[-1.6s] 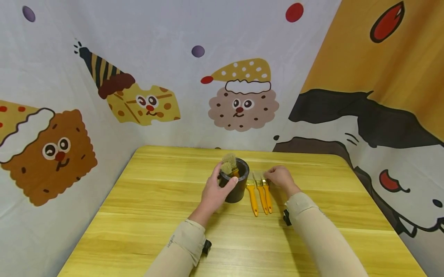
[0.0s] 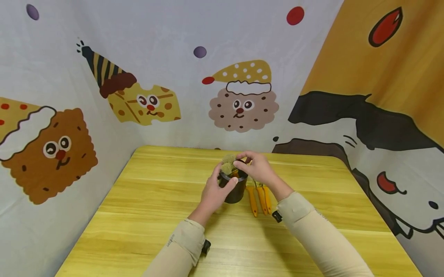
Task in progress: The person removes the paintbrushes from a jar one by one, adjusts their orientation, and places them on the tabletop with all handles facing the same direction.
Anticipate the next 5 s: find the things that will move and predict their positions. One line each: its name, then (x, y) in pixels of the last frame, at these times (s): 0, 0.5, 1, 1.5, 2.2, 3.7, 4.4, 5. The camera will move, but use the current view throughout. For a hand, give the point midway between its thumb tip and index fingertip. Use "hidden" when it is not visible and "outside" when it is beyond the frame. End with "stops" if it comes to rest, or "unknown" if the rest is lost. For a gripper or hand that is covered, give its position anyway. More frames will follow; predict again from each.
wide orange-handled paintbrush: (232, 165) (233, 166) (233, 166) (234, 167) (234, 167) (271, 154) (277, 174) (275, 183)
right hand: (236, 162) (233, 164) (234, 165) (235, 165) (236, 165) (282, 144) (284, 162) (278, 167)

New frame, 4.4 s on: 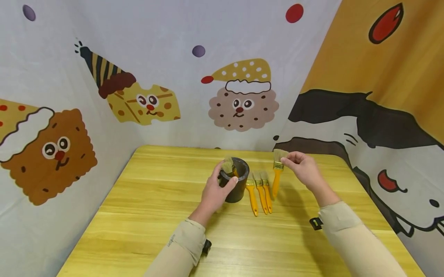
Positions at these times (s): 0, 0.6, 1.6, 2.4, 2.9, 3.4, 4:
wide orange-handled paintbrush: (277, 173) (275, 183) (273, 188) stops
right hand: (284, 161) (278, 166) (275, 176) (275, 175) (275, 175) (274, 175) (268, 172)

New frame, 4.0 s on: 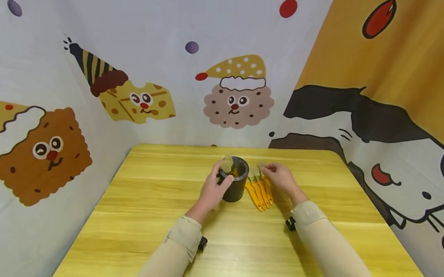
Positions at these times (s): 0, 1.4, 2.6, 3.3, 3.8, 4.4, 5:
orange-handled paintbrush: (231, 168) (250, 145) (279, 189) (276, 188) stops
right hand: (264, 169) (261, 134) (279, 175) (277, 173) (265, 151) (233, 165) (229, 174)

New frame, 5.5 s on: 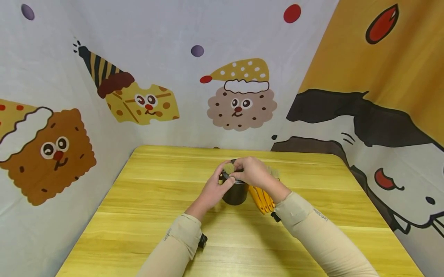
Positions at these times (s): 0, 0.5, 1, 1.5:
orange-handled paintbrush: (230, 171) (231, 170) (270, 146) (294, 187)
right hand: (234, 176) (235, 175) (276, 138) (297, 173)

